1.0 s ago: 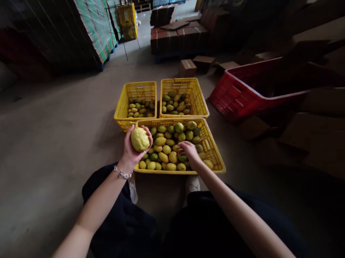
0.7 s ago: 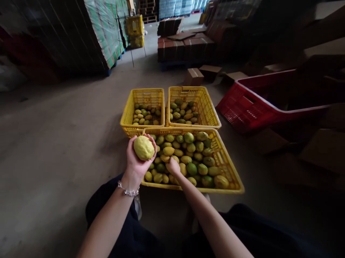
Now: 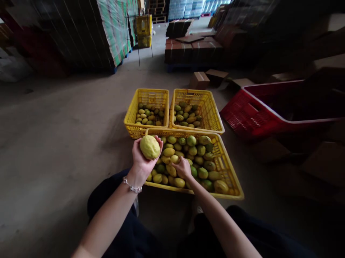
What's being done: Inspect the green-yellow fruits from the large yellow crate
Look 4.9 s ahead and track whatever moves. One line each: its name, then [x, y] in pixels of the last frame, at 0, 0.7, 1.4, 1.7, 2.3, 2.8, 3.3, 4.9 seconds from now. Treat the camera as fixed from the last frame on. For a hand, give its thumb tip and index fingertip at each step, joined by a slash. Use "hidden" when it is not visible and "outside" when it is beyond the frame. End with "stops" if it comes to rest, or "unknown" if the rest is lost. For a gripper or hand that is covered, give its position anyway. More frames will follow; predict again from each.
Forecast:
bumpy yellow-green lemon: [150, 147] [171, 144] [186, 156] [183, 154] [183, 156] [175, 157] [176, 155] [190, 157]
smooth yellow lemon: [175, 160] [228, 187] [260, 179] [246, 182] [247, 187] [231, 194] [208, 175] [210, 230]
left hand: [142, 138]/[148, 135] [164, 135]/[173, 133] [199, 166]/[188, 149] [198, 169]/[185, 141] [196, 173]/[184, 144] [173, 142]/[186, 151] [170, 145]/[182, 150] [175, 149]/[192, 154]
right hand: [173, 163]/[176, 159] [201, 166]/[201, 153] [207, 157]/[212, 142] [197, 160]/[211, 143] [197, 164]/[209, 145] [202, 155]/[195, 162] [198, 147]/[187, 164] [169, 179]/[175, 164]

